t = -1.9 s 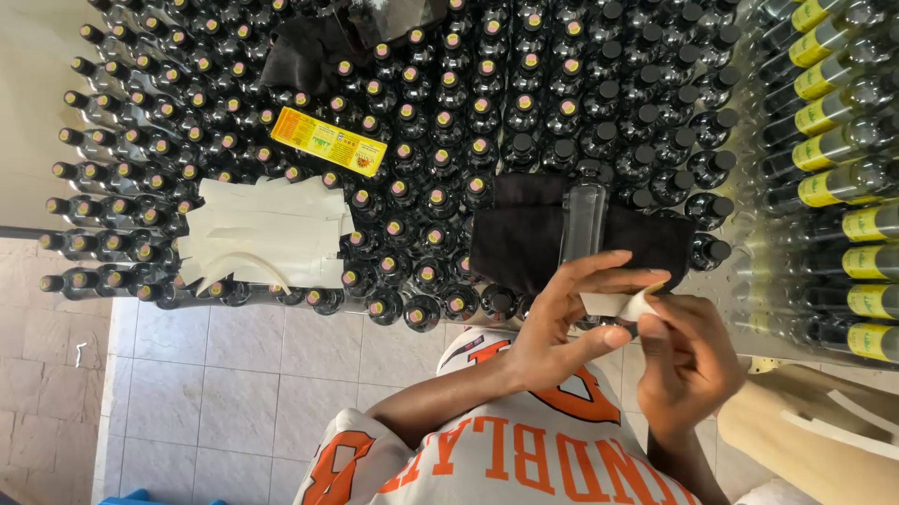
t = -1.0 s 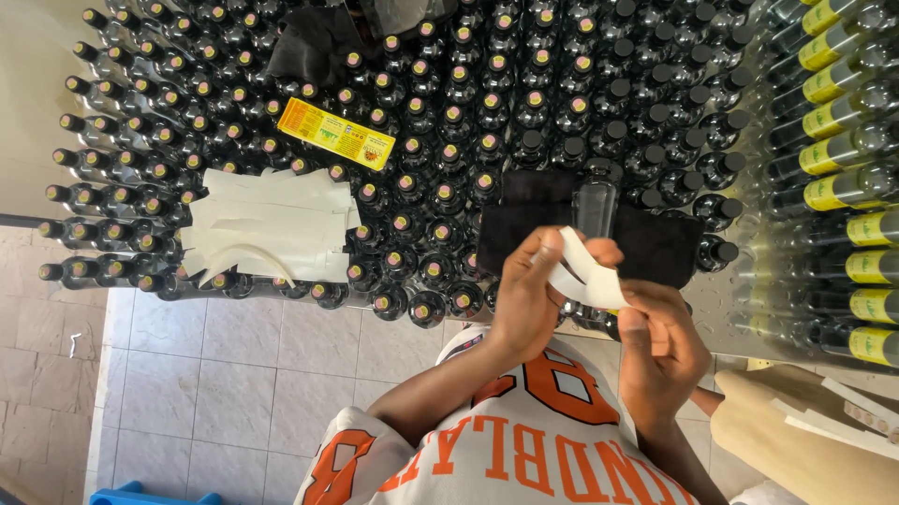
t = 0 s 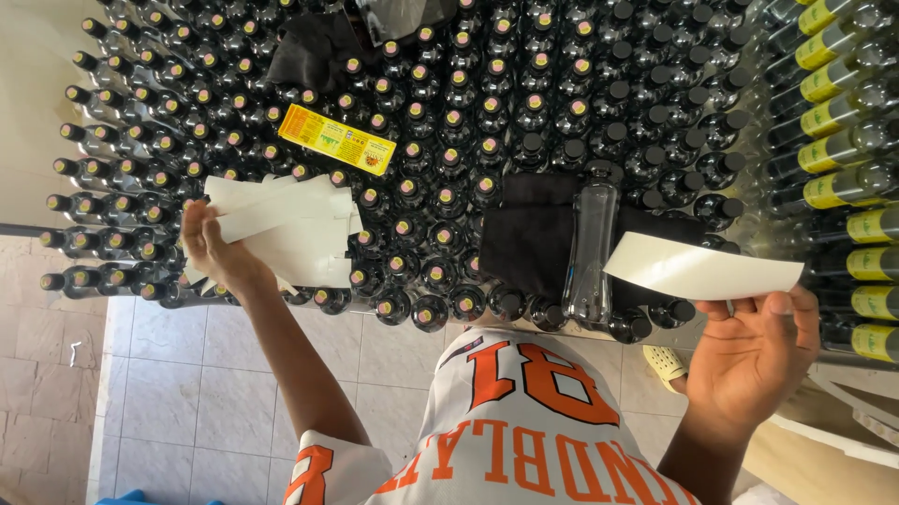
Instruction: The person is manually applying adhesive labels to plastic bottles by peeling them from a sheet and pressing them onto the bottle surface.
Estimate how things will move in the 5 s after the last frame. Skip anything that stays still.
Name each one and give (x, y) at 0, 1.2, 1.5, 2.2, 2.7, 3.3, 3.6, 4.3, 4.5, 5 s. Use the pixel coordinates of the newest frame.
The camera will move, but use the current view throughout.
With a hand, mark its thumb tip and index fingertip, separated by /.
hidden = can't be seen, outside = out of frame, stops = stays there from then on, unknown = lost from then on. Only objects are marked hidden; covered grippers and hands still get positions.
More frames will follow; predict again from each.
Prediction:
yellow adhesive label: (702, 271) (661, 292) (664, 283) (598, 233) (599, 268) (612, 246) (608, 238) stops
left hand: (214, 220)/(212, 216) (620, 303)/(621, 255) (591, 280)/(601, 257) (559, 250)/(563, 248) (570, 262)/(570, 261) (586, 235)/(575, 222) (577, 230)/(569, 213) stops
right hand: (774, 299)/(774, 294) (717, 314)/(720, 301) (737, 283)/(730, 272) (613, 298)/(602, 287) (621, 287)/(623, 281) (638, 251)/(635, 257) (631, 241)/(630, 242) stops

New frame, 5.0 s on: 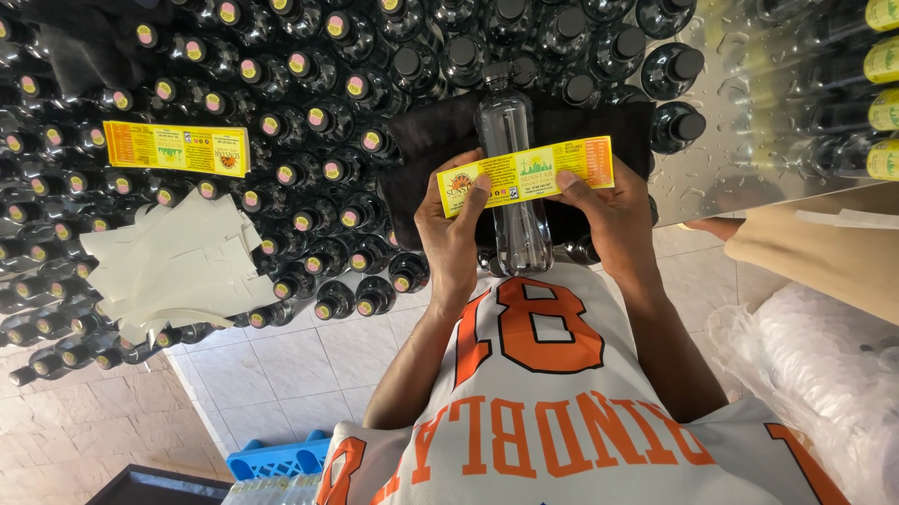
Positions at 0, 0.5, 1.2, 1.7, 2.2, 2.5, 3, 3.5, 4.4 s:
clear plastic bottle with black cap: (513, 166) (513, 166) (587, 134) (587, 157) (528, 230) (515, 179) (524, 167) (532, 174) (535, 180)
yellow adhesive label: (525, 174) (519, 174) (578, 188) (582, 231) (577, 293) (546, 209) (544, 196) (545, 218) (562, 217)
left hand: (485, 179)/(472, 155) (490, 179)/(481, 159) (544, 217)/(494, 153) (524, 243)/(519, 217) (477, 254)/(535, 232) (449, 197)/(509, 144) (540, 235)/(473, 149) (562, 241)/(491, 155) (578, 237)/(494, 158)
right hand: (556, 177)/(560, 160) (548, 175)/(556, 166) (539, 227)/(562, 159) (531, 218)/(573, 154) (525, 262)/(550, 207) (532, 290)/(525, 224) (552, 250)/(547, 197) (549, 263)/(577, 187) (565, 250)/(611, 202)

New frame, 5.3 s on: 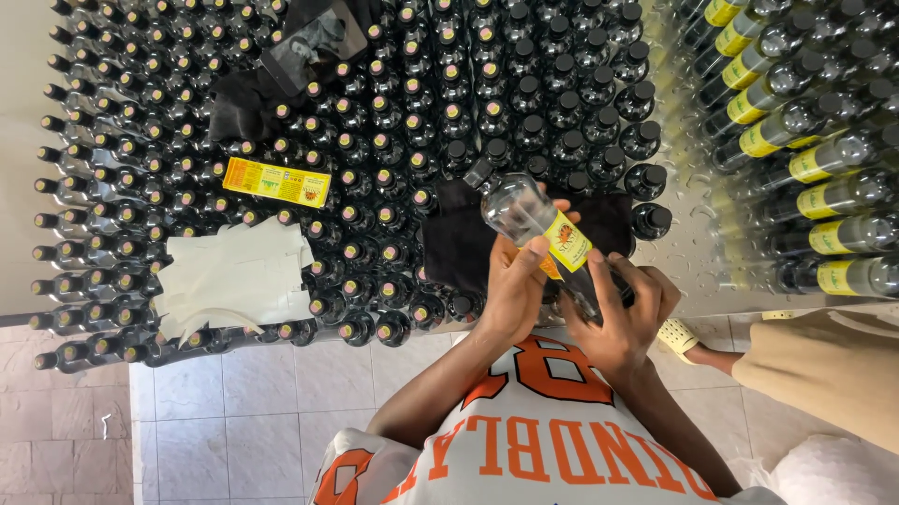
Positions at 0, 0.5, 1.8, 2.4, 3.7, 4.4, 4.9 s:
clear plastic bottle with black cap: (545, 236) (561, 227) (784, 321) (798, 195) hidden hidden hidden
yellow adhesive label: (562, 245) (578, 239) (735, 307) (787, 196) hidden hidden hidden
clear plastic bottle with black cap: (648, 220) (648, 220) (648, 220) (648, 220) (700, 221) (521, 226) (516, 229)
left hand: (543, 239)/(545, 192) (594, 254)/(587, 201) (724, 337)/(755, 280) (649, 266)/(628, 223) (503, 268)/(503, 249) (452, 272)/(453, 255) (444, 261)/(444, 245)
right hand: (561, 277)/(595, 253) (586, 266)/(616, 251) (817, 317)/(854, 284) (807, 184)/(826, 183) (676, 230)/(739, 199) (501, 206)/(551, 176) (504, 204)/(551, 181)

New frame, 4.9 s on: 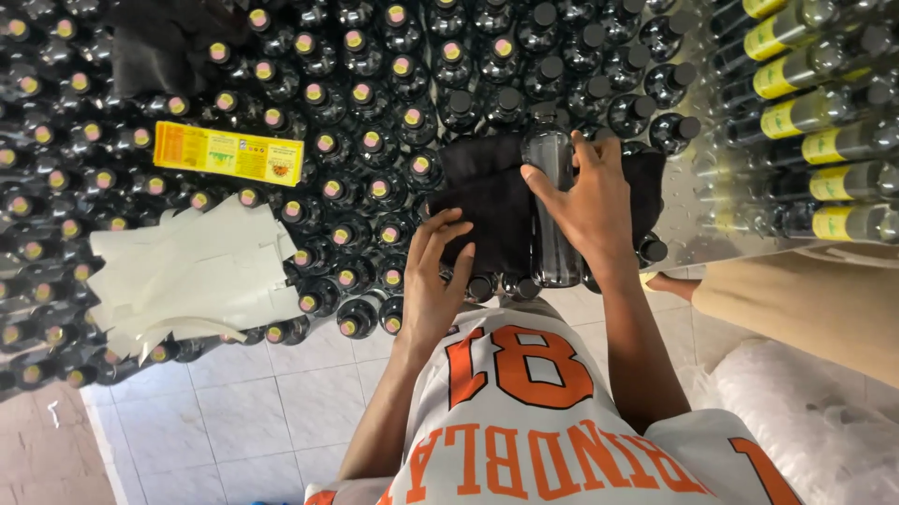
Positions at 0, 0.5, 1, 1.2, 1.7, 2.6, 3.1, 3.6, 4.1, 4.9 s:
yellow adhesive label: hidden hidden hidden hidden hidden (231, 166) (569, 191) (604, 246) (602, 235) (647, 238)
white label backing strip: hidden hidden hidden hidden hidden hidden (618, 246) (650, 293) (647, 279) (723, 283)
black cloth: (513, 208) (522, 209) (528, 211) (532, 209) (530, 210) (524, 195) stops
left hand: (470, 246)/(470, 228) (463, 207)/(444, 182) (527, 154)/(516, 157) (540, 144)/(537, 148) (481, 192)/(470, 183) (283, 191)/(275, 182) (491, 227)/(478, 208) (568, 250)/(566, 231) (537, 237)/(538, 217) (635, 292)/(636, 253)
right hand: (529, 169)/(577, 137) (621, 170)/(648, 141) (608, 161)/(614, 159) (553, 163)/(558, 157) (650, 152)/(644, 143) (702, 176)/(699, 161) (579, 252)/(590, 225) (579, 255)/(585, 220) (657, 244)/(654, 242) (676, 250)/(681, 236)

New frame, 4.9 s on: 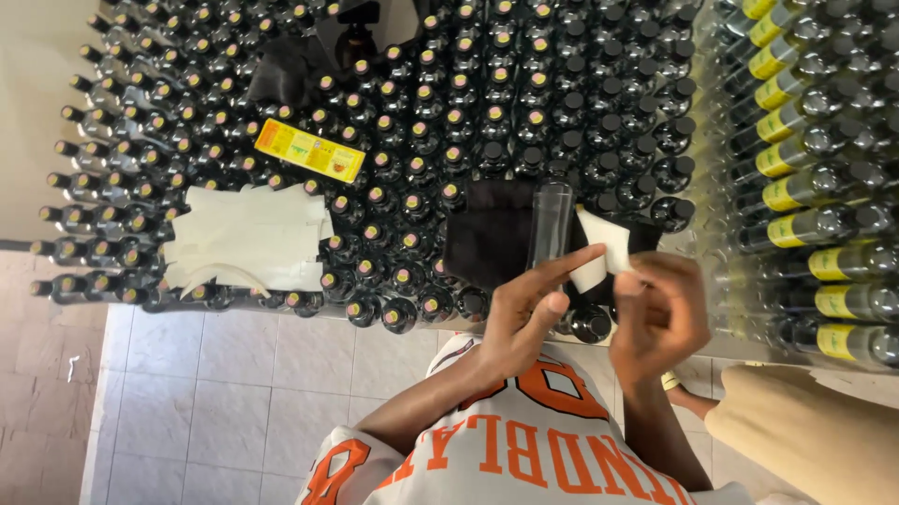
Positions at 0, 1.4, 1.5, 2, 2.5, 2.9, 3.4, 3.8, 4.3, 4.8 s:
yellow adhesive label: (597, 252) (623, 242) (615, 240) (543, 248) (538, 244) (558, 283) (562, 243) stops
white label backing strip: (605, 241) (213, 231) (210, 231) (222, 224) hidden hidden hidden hidden hidden hidden
left hand: (576, 287)/(581, 254) (157, 234)/(133, 229) (169, 233)/(147, 224) (520, 284)/(507, 237) (496, 246)/(494, 226) (519, 273)/(515, 268) (529, 234)/(522, 239) (524, 228)/(525, 224) (521, 232)/(520, 230) (519, 234)/(513, 238)
right hand: (624, 272)/(632, 264) (666, 257)/(668, 248) (660, 264)/(670, 256) (513, 301)/(514, 260) (568, 281)/(557, 268) (570, 293)/(578, 286) (568, 249)/(578, 241) stops

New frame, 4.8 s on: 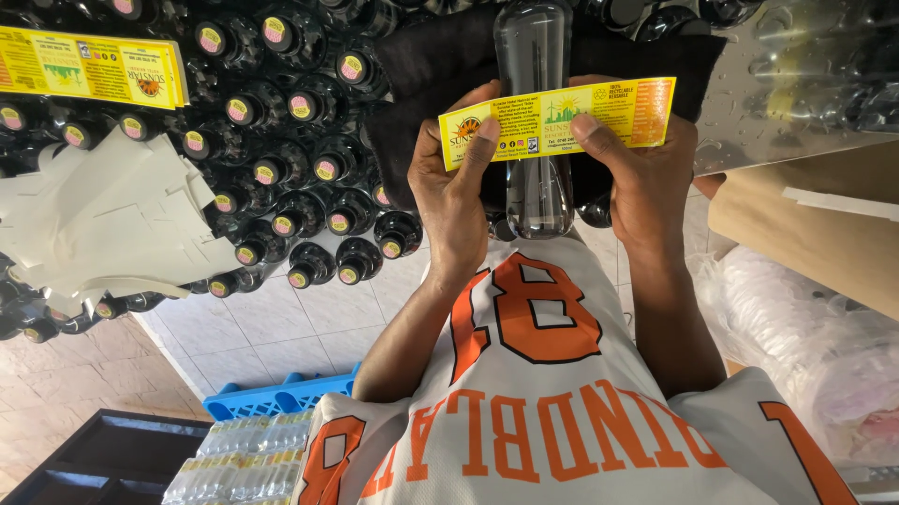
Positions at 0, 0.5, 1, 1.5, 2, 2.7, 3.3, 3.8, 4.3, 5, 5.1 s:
clear plastic bottle with black cap: (535, 115) (535, 115) (535, 115) (542, 116) (688, 156) (677, 159) (576, 208) (484, 246) (438, 201) (559, 216) (565, 199)
yellow adhesive label: (556, 122) (555, 124) (556, 123) (553, 114) (666, 203) (633, 222) (529, 255) (502, 258) (474, 261) (595, 245) (595, 235)
left hand: (491, 126)/(482, 130) (491, 128)/(477, 141) (492, 126)/(478, 140) (503, 119)/(490, 137) (617, 164)/(577, 173) (607, 316)/(601, 296) (398, 368)/(451, 299) (343, 336)/(472, 223) (384, 227)/(448, 143) (567, 277)/(562, 142) (563, 247)/(553, 129)
right hand: (576, 118)/(580, 94) (575, 119)/(580, 95) (575, 118)/(578, 95) (553, 116)/(576, 116) (616, 282)/(590, 226) (545, 218)/(580, 153) (528, 200)/(549, 154) (428, 244)/(505, 160) (408, 285)/(478, 215) (527, 324)/(601, 189) (543, 319)/(620, 185)

